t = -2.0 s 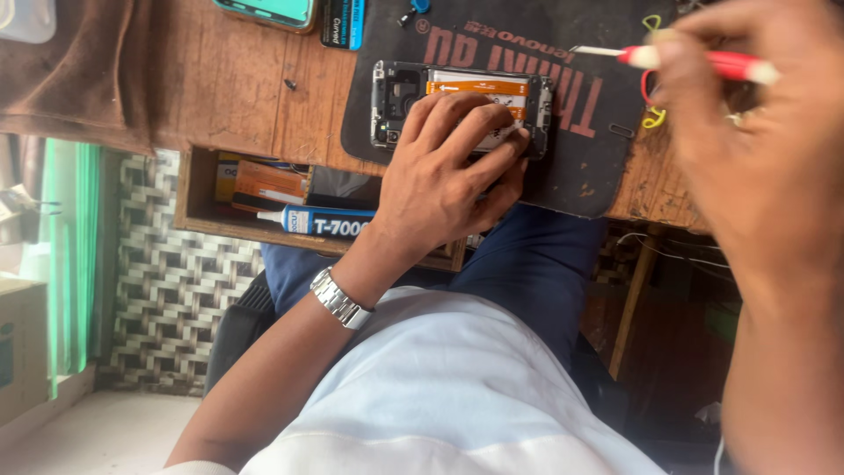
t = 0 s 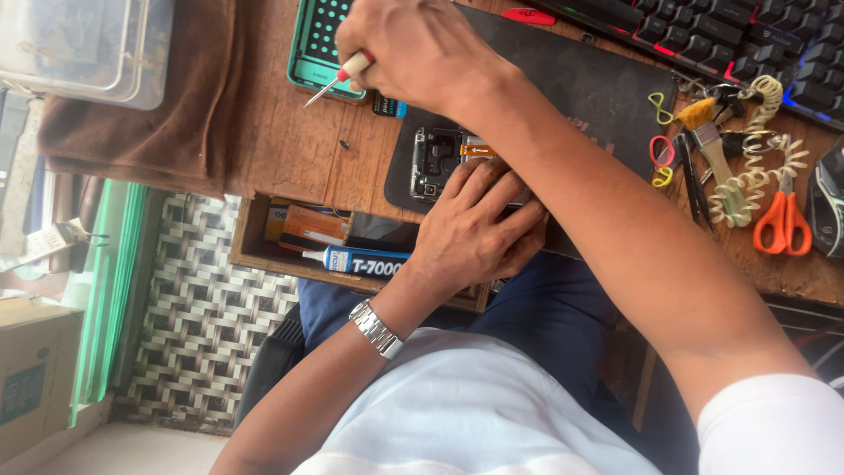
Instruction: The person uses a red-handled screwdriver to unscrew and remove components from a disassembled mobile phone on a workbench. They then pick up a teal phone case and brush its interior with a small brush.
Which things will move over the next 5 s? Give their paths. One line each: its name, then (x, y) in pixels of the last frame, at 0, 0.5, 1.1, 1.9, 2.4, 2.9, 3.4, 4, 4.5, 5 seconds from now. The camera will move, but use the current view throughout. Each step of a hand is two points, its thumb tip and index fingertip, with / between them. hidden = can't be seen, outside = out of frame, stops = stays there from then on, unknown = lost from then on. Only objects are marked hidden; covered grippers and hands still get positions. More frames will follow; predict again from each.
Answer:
red and white screwdriver: (351, 69) (340, 90) (471, 31) (612, 157) (634, 157) (624, 169) (606, 167) (590, 205) (571, 216) (596, 204)
disassembled mobile phone: (468, 165) (466, 167) (487, 167) (488, 174) (490, 176) (493, 181) (490, 181) (488, 177) stops
left hand: (542, 228)/(547, 195) (547, 224)/(552, 192) (533, 225)/(540, 196) (457, 208)/(425, 142) (459, 219)/(432, 114) (459, 224)/(437, 120) (454, 225)/(432, 119) (456, 219)/(430, 124) (459, 218)/(435, 126) (457, 215)/(437, 126)
right hand: (282, 63)/(294, 53) (317, 73)/(329, 55) (438, 42)/(468, 38) (576, 159)/(591, 143) (593, 160)/(605, 162) (596, 169)/(604, 158) (580, 166)/(590, 164) (558, 201)/(571, 204) (555, 204)/(558, 208) (565, 196)/(571, 195)

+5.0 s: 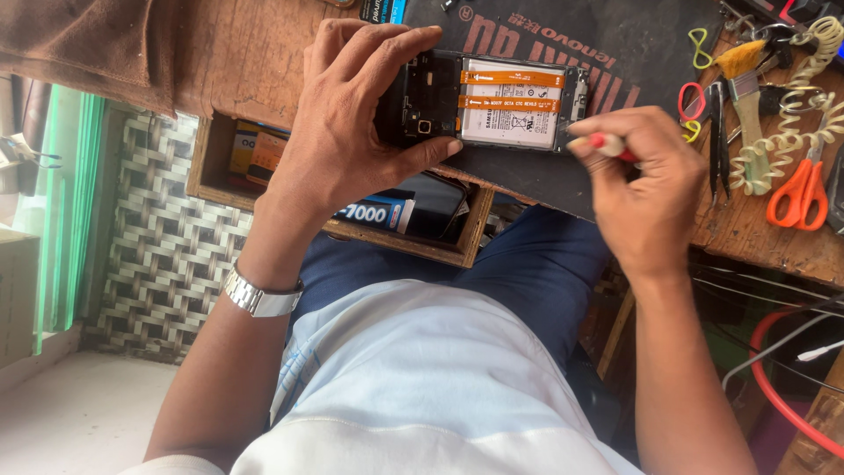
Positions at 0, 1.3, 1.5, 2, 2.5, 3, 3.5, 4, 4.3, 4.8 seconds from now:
red and white screwdriver: (609, 144) (592, 143) (658, 116) (684, 119) (682, 115) (722, 84) (698, 99) (697, 98) (683, 123) (684, 118)
disassembled mobile phone: (494, 102) (495, 100) (495, 100) (508, 100) (527, 97) (523, 97) stops
left hand: (450, 150)/(432, 32) (432, 150)/(426, 19) (433, 151)/(430, 17) (435, 157)/outside (461, 171)/outside (442, 171)/outside (446, 166)/(428, 1) (447, 166)/(427, 3) (447, 165)/outside (447, 164)/(431, 4)
right hand: (574, 133)/(582, 132) (561, 127)/(578, 136) (608, 118)/(629, 129) (618, 107)/(630, 109) (622, 104)/(641, 102) (656, 82)/(673, 75) (624, 96)/(652, 112) (620, 95)/(652, 107) (616, 118)/(633, 110) (613, 98)/(629, 108)

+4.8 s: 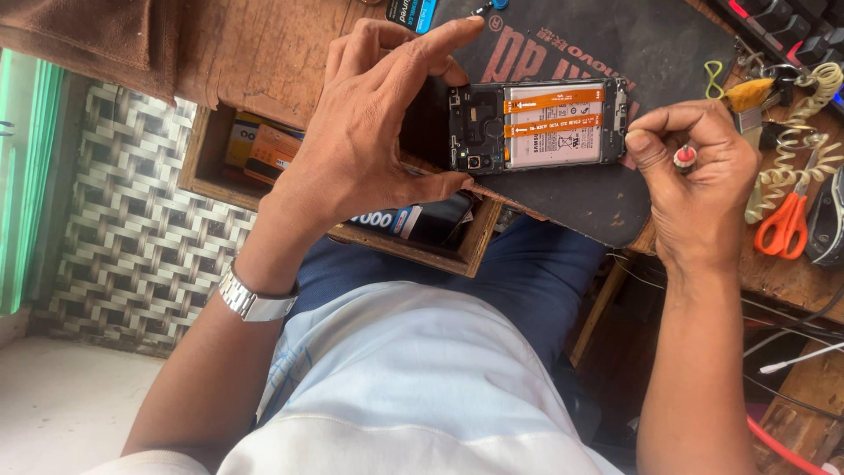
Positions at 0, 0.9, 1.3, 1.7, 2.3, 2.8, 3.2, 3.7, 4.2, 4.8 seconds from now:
red and white screwdriver: (684, 157) (656, 112) (680, 97) (694, 135) (658, 161) (647, 162) (646, 158) (644, 153) stops
disassembled mobile phone: (537, 125) (537, 125) (538, 125) (527, 130) (518, 135) stops
left hand: (456, 182)/(464, 29) (460, 180)/(469, 25) (459, 180)/(466, 26) (438, 177)/(463, 19) (430, 160)/(439, 8) (425, 161)/(439, 21) (433, 165)/(464, 37) (545, 207)/(576, 125) stops
right hand: (620, 130)/(633, 141) (608, 101)/(622, 90) (647, 113)/(673, 79) (717, 165)/(722, 155) (660, 170)/(675, 168) (658, 167)/(662, 171) (621, 162)/(666, 165) (626, 158)/(668, 146) (621, 151)/(666, 123) (617, 163)/(656, 133)

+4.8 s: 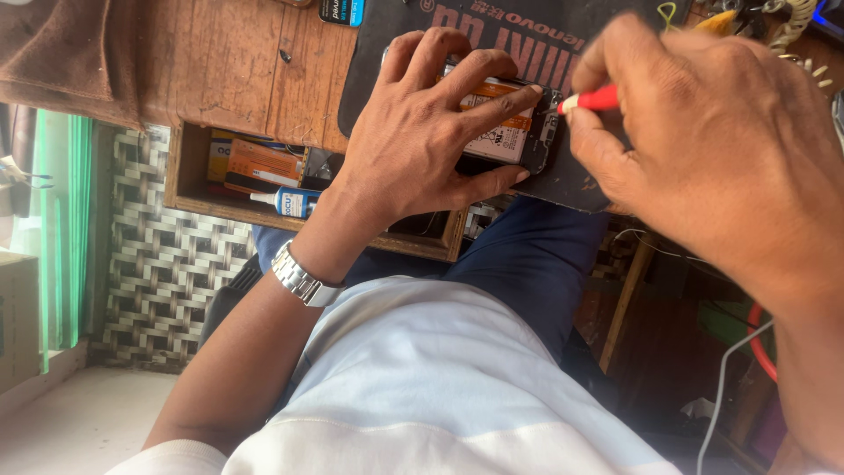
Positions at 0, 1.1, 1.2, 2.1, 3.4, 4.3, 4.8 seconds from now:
red and white screwdriver: (593, 99) (592, 93) (593, 102) (597, 118) (572, 131) (600, 118) (652, 138)
left hand: (521, 174)/(532, 95) (522, 174)/(534, 95) (521, 174)/(534, 93) (503, 174)/(520, 100) (518, 182)/(526, 99) stops
right hand: (568, 118)/(604, 80) (563, 95)/(604, 58) (568, 110)/(606, 83) (568, 112)/(622, 109) (570, 136)/(593, 127) (566, 112)/(614, 109) (624, 132)/(650, 122)

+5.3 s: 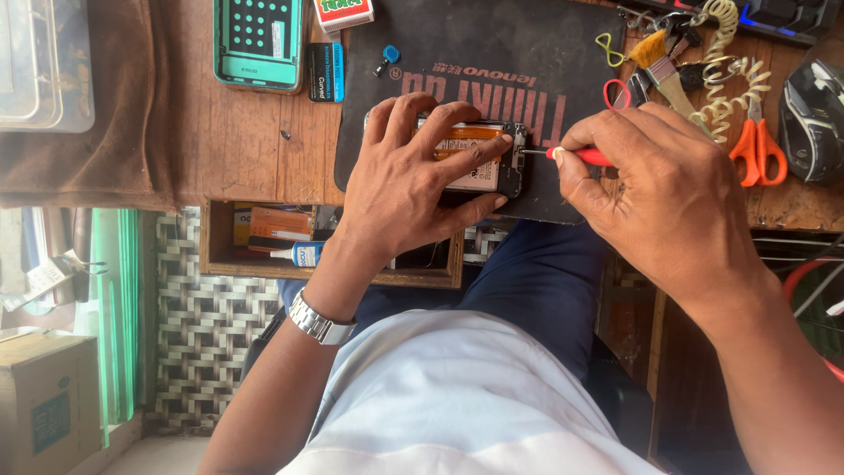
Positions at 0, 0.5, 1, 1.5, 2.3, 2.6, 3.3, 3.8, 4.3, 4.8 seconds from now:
red and white screwdriver: (583, 156) (568, 153) (577, 135) (582, 132) (563, 95) (547, 93) hidden hidden hidden hidden
disassembled mobile phone: (451, 156) (451, 155) (451, 156) (451, 155) (440, 155) (452, 148) (453, 129) stops
small blue fingerprint sensor with flex cable: (390, 54) (390, 54) (390, 54) (390, 54) (390, 54) (390, 54) (419, 86) (439, 108) (437, 106) (431, 103)
left hand: (505, 204)/(506, 144) (506, 204)/(505, 146) (506, 203)/(507, 144) (504, 202)/(505, 142) (423, 204)/(378, 94) (420, 179)/(392, 75) (388, 112)/(384, 67) (402, 110)/(404, 83) (407, 118)/(412, 97) (406, 118)/(411, 98)
right hand: (553, 157)/(575, 149) (563, 178)/(561, 156) (554, 150)/(587, 129) (557, 140)/(578, 114) (565, 106)/(573, 91) (522, 95)/(516, 62) (401, 29)/(402, 26) (446, 106)/(441, 88) (444, 106)/(447, 89) (452, 88)/(454, 74)

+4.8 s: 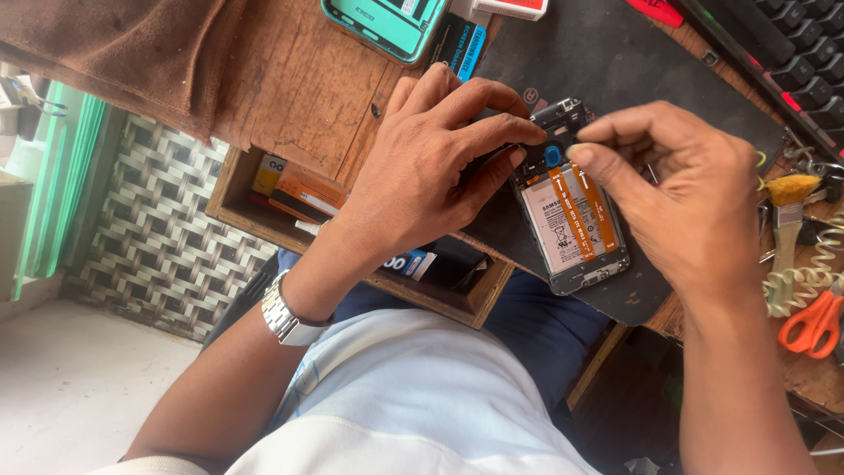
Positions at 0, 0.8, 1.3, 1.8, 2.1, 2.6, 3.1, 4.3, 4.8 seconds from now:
left hand: (517, 158)/(533, 140) (516, 159)/(530, 137) (526, 169)/(529, 136) (526, 169)/(535, 135) (525, 166)/(540, 126) (496, 158)/(530, 101) (496, 161)/(531, 100) (505, 159)/(525, 115) (506, 162)/(532, 122)
right hand: (581, 149)/(591, 135) (561, 193)/(540, 170) (563, 200)/(546, 170) (573, 203)/(536, 183) (570, 211)/(538, 184) (558, 201)/(544, 176) (575, 198)/(535, 185) (560, 174)/(562, 145) (556, 168)/(558, 152)

